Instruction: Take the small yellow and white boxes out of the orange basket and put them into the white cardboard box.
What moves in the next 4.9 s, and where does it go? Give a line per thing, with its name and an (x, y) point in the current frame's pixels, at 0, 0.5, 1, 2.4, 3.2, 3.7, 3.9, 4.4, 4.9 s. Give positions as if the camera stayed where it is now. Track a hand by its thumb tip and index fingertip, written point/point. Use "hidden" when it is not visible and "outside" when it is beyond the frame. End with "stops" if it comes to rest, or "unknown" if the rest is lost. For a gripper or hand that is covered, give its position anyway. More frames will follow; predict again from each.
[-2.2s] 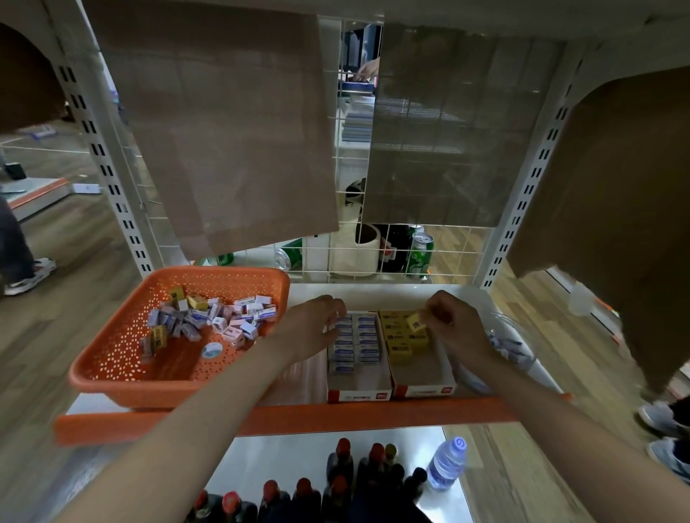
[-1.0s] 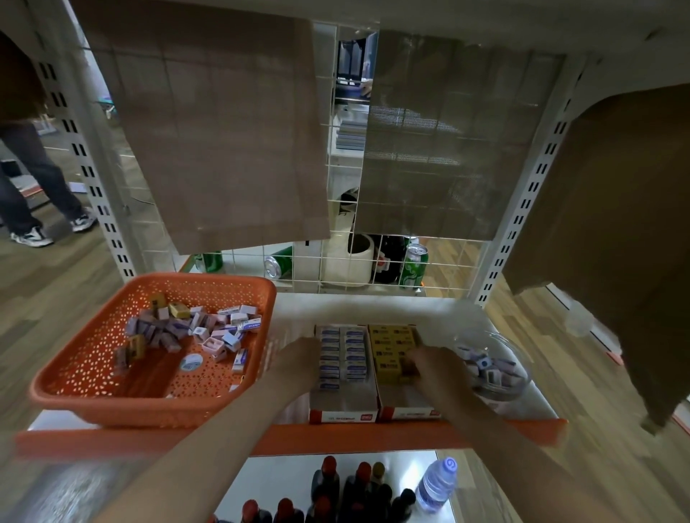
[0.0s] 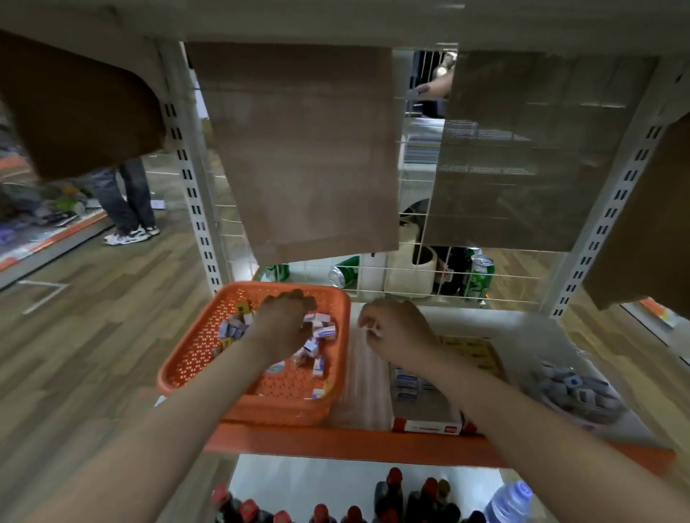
small white box with dark label: hidden hidden (294, 333) (363, 312) (556, 353) hidden hidden hidden hidden
small white and blue box: hidden hidden hidden (316, 309) hidden hidden hidden (442, 337) (443, 351)
left hand: (315, 313)/(321, 298) (259, 338)/(268, 315) (250, 332)/(265, 318) (321, 307)/(322, 296) (450, 343)/(450, 332) (457, 346)/(463, 323) (462, 349)/(467, 310) (438, 348)/(443, 296) (410, 354)/(418, 313)
right hand: (367, 328)/(358, 324) (299, 339)/(296, 338) (296, 334)/(290, 326) (362, 325)/(357, 312) (561, 368)/(551, 353) (538, 369)/(530, 344) (466, 369)/(458, 342) (449, 347)/(453, 338) (440, 363)/(441, 349)

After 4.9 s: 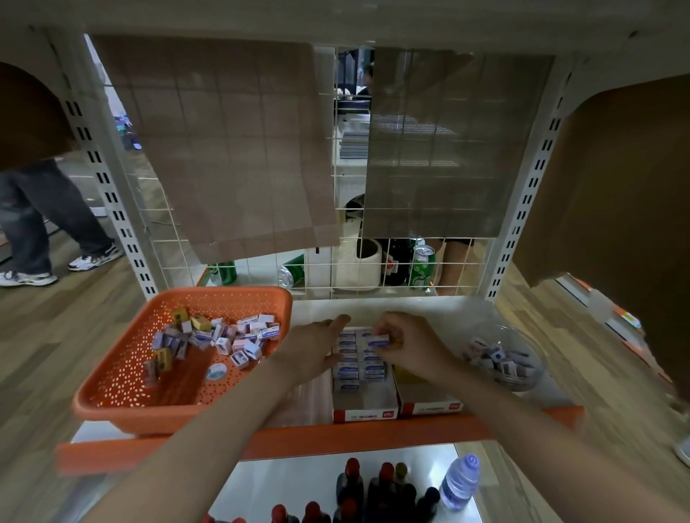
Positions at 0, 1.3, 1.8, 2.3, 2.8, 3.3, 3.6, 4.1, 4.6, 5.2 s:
small white and blue box: (376, 340) (355, 378) hidden hidden hidden hidden hidden hidden hidden hidden
small white and blue box: hidden hidden hidden (237, 360) (240, 364) (260, 327) (268, 324) (336, 329) (379, 352) (355, 378)
small white box with dark label: hidden hidden hidden hidden hidden hidden hidden (278, 321) (334, 343) (331, 347)
left hand: (346, 346)/(353, 306) (326, 381)/(332, 357) (290, 318)/(301, 297) (176, 341)/(195, 325) (165, 342)/(189, 327) (223, 333)/(221, 332) (228, 329)/(227, 329) (277, 334)/(285, 310) (328, 351)/(336, 338) (323, 352)/(335, 337)
right hand: (375, 352)/(374, 338) (344, 377)/(343, 373) (307, 331)/(310, 327) (254, 353)/(253, 350) (242, 364)/(239, 353) (261, 334)/(261, 322) (268, 331)/(269, 319) (331, 336)/(335, 326) (376, 360)/(380, 353) (348, 377)/(344, 367)

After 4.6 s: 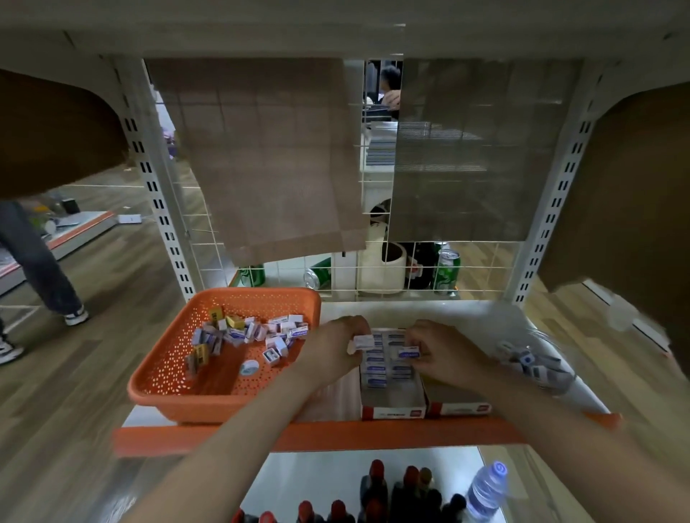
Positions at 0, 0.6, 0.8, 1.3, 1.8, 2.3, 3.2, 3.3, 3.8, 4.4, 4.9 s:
small white and blue box: (408, 352) (383, 377) (382, 377) hidden hidden hidden hidden hidden hidden hidden hidden
small white box with dark label: (363, 342) (360, 346) (358, 347) (373, 344) (433, 331) (526, 347) hidden hidden hidden hidden hidden
small white box with dark label: hidden hidden hidden hidden hidden hidden hidden hidden hidden (293, 320) (318, 314)
left hand: (357, 349)/(366, 337) (353, 351)/(364, 337) (353, 351)/(362, 338) (370, 352)/(374, 328) (365, 365)/(357, 351) (367, 371)/(358, 362) (279, 323)/(282, 307) (250, 330)/(254, 317) (227, 351)/(239, 336) (261, 342)/(286, 336) (275, 339)/(279, 329)
right hand: (404, 360)/(408, 352) (376, 376)/(372, 366) (376, 372)/(371, 363) (376, 356)/(377, 339) (429, 339)/(445, 333) (520, 350)/(531, 341) (325, 329)/(324, 326) (301, 335)/(298, 328) (274, 336)/(271, 334) (297, 328)/(288, 316) (304, 328)/(303, 309)

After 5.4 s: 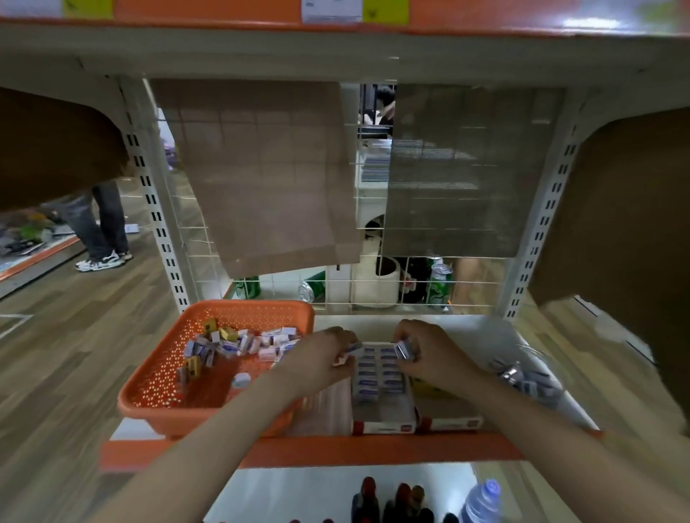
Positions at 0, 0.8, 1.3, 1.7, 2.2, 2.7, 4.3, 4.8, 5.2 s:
small white box with dark label: (404, 349) (512, 357) hidden hidden hidden hidden hidden hidden hidden
small white box with dark label: (349, 350) (381, 373) (382, 377) (388, 364) (415, 348) (494, 344) hidden hidden hidden
left hand: (355, 356)/(355, 347) (386, 377)/(392, 358) (389, 379)/(394, 358) (383, 377)/(388, 358) (366, 373)/(375, 351) (370, 387)/(369, 373) (213, 385)/(224, 374) (222, 394)/(233, 386) unknown
right hand: (395, 363)/(398, 348) (514, 368)/(501, 348) (477, 361)/(468, 338) (386, 383)/(384, 362) (414, 358)/(415, 343) (499, 361)/(493, 349) unknown

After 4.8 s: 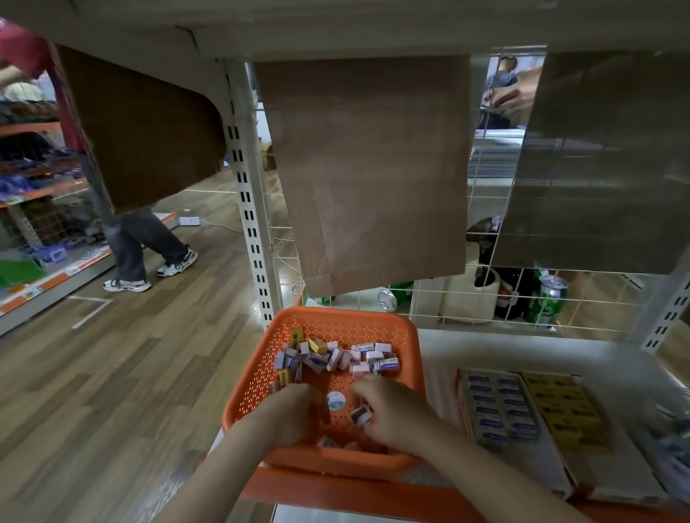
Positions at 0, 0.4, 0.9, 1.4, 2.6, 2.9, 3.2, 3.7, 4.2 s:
small white box with dark label: (361, 415) (356, 404) (387, 364) (616, 387) hidden hidden hidden hidden hidden
small white and blue box: hidden hidden (349, 394) (460, 386) (547, 407) (547, 409) (540, 453) (524, 444) hidden
small white and blue box: hidden hidden hidden (422, 378) (510, 401) (505, 406) hidden hidden hidden
right hand: (362, 414)/(354, 405) (353, 404)/(350, 396) (385, 370)/(379, 353) (607, 401)/(611, 384) (541, 417)/(533, 393) (539, 415)/(533, 394) (545, 444)/(536, 432) (526, 437)/(506, 417) (518, 435)/(506, 431)

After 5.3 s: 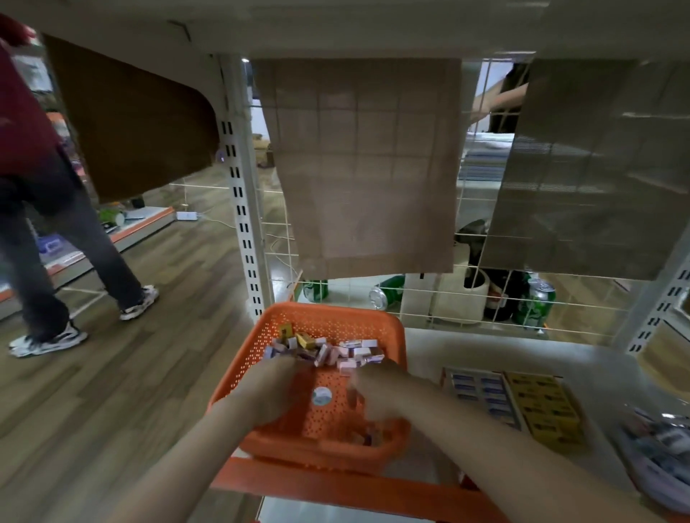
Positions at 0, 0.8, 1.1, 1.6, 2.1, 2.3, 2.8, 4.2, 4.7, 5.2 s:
small white and blue box: hidden (358, 390) (366, 344) (366, 352) (396, 350) (419, 356) (517, 391) (503, 440) hidden hidden
small white box with dark label: hidden hidden (320, 391) (343, 390) (363, 382) (382, 373) (455, 388) (467, 413) (498, 401) (676, 406)
left hand: (300, 377)/(318, 364) (346, 426)/(335, 415) (355, 428)/(338, 413) (344, 392)/(340, 388) (362, 386)/(360, 378) (381, 382)/(377, 372) (457, 396)/(447, 375) (471, 415)/(472, 388) (501, 410)/(489, 391) (482, 426)/(472, 414)
right hand: (364, 401)/(352, 392) (357, 391)/(350, 381) (350, 356)/(355, 351) (362, 361)/(363, 347) (387, 359)/(379, 345) (410, 364)/(413, 355) (505, 400)/(520, 390) (494, 437)/(496, 424) (500, 415)/(507, 396) (658, 410)/(660, 401)

